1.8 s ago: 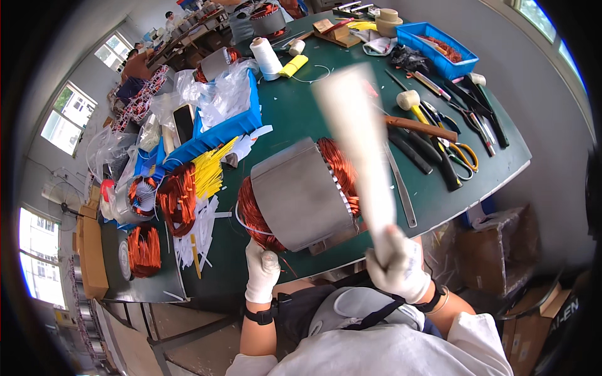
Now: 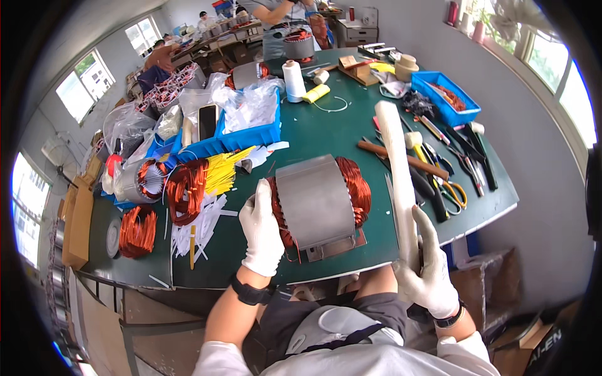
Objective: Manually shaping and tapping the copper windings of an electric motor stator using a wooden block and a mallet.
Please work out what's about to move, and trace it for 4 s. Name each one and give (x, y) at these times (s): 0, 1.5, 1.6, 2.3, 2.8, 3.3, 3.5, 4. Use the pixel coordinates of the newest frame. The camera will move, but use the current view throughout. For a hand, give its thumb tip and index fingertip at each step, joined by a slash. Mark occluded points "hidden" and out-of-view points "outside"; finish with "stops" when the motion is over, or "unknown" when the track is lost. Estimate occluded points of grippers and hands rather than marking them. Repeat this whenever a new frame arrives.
long white tapping stick: (401, 183) (373, 183) (413, 176) (400, 183) (408, 176) (410, 183) (387, 187) (366, 214)
left hand: (261, 181)/(279, 192) (278, 240)/(269, 224) (285, 240)/(273, 221) (246, 245)/(246, 235) (279, 252)/(257, 236) (250, 212)/(256, 185) (248, 212)/(251, 186) (247, 216)/(249, 188)
right hand: (404, 264)/(420, 210) (380, 255)/(385, 219) (388, 256)/(405, 220) (412, 229)/(403, 216) (436, 215)/(437, 198) (396, 242)/(402, 215) (397, 244)/(400, 222) (381, 260)/(381, 242)

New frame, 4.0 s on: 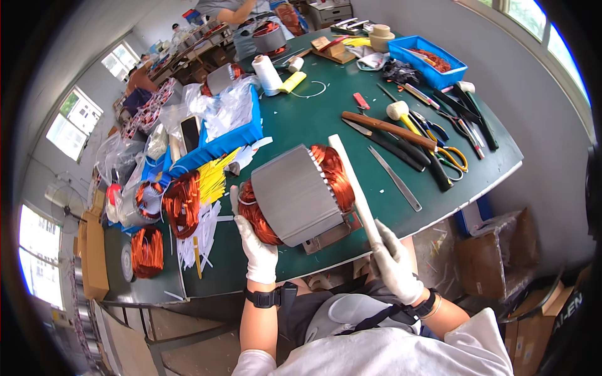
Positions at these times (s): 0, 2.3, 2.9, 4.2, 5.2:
long white tapping stick: (357, 195) (193, 273) (218, 273) (195, 268) (365, 163)
steel stator with copper windings: (295, 195) (321, 175) (321, 176) (309, 184) (296, 194)
left hand: (233, 217)/(234, 188) (214, 279)/(223, 261) (287, 280)/(282, 258) (246, 270)/(251, 251) (367, 250)/(368, 243)
right hand: (378, 241)/(378, 221) (353, 202)/(361, 162) (350, 208)/(362, 164) (351, 214)/(365, 170) (421, 194)/(413, 170)

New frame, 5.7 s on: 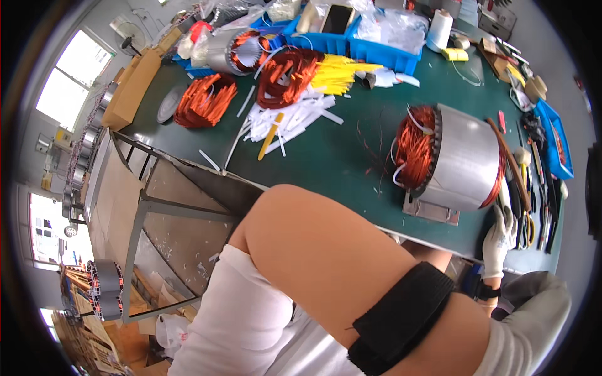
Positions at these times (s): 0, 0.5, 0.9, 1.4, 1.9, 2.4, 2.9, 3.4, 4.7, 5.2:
left hand: (448, 269)/(454, 258) (453, 278)/(460, 266) (479, 285)/(488, 273) (511, 305)/(521, 294) (422, 194)/(406, 101) (303, 170)/(309, 167) (387, 192)/(398, 106) (316, 194)/(323, 189) (339, 170)/(336, 183) (406, 170)/(417, 163)
right hand: (500, 226)/(500, 206) (498, 225)/(497, 208) (500, 228)/(499, 214) (497, 226)/(497, 208) (501, 206)/(501, 184) (494, 193)/(482, 176) (497, 195)/(486, 177) (495, 198)/(484, 180) (482, 201)/(476, 180) (479, 200)/(472, 180)

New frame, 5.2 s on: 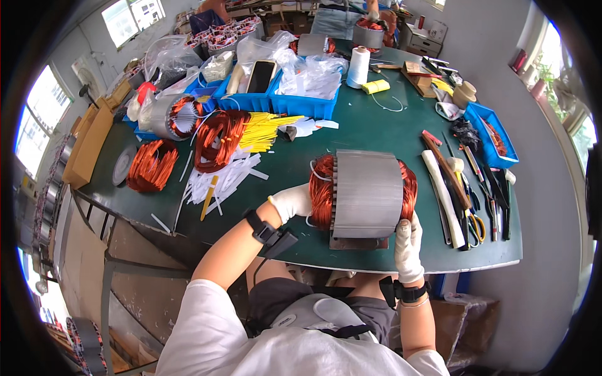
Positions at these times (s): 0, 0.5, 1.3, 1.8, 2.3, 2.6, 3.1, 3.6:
steel stator with copper windings: (364, 194) (355, 191) (374, 189) (355, 181) (312, 165) (318, 168) stops
left hand: (330, 207)/(340, 199) (315, 207)/(318, 199) (331, 204)/(347, 207) (314, 198)/(329, 203) (273, 168)/(289, 173) (119, 179)/(123, 179) (127, 183)/(123, 179) (133, 173)/(128, 164)
right hand: (400, 219)/(394, 202) (390, 217)/(386, 210) (377, 250)/(392, 225) (359, 244)/(374, 220) (343, 228)/(358, 202) (333, 236)/(343, 217) (335, 238)/(343, 226) (336, 240)/(335, 228)

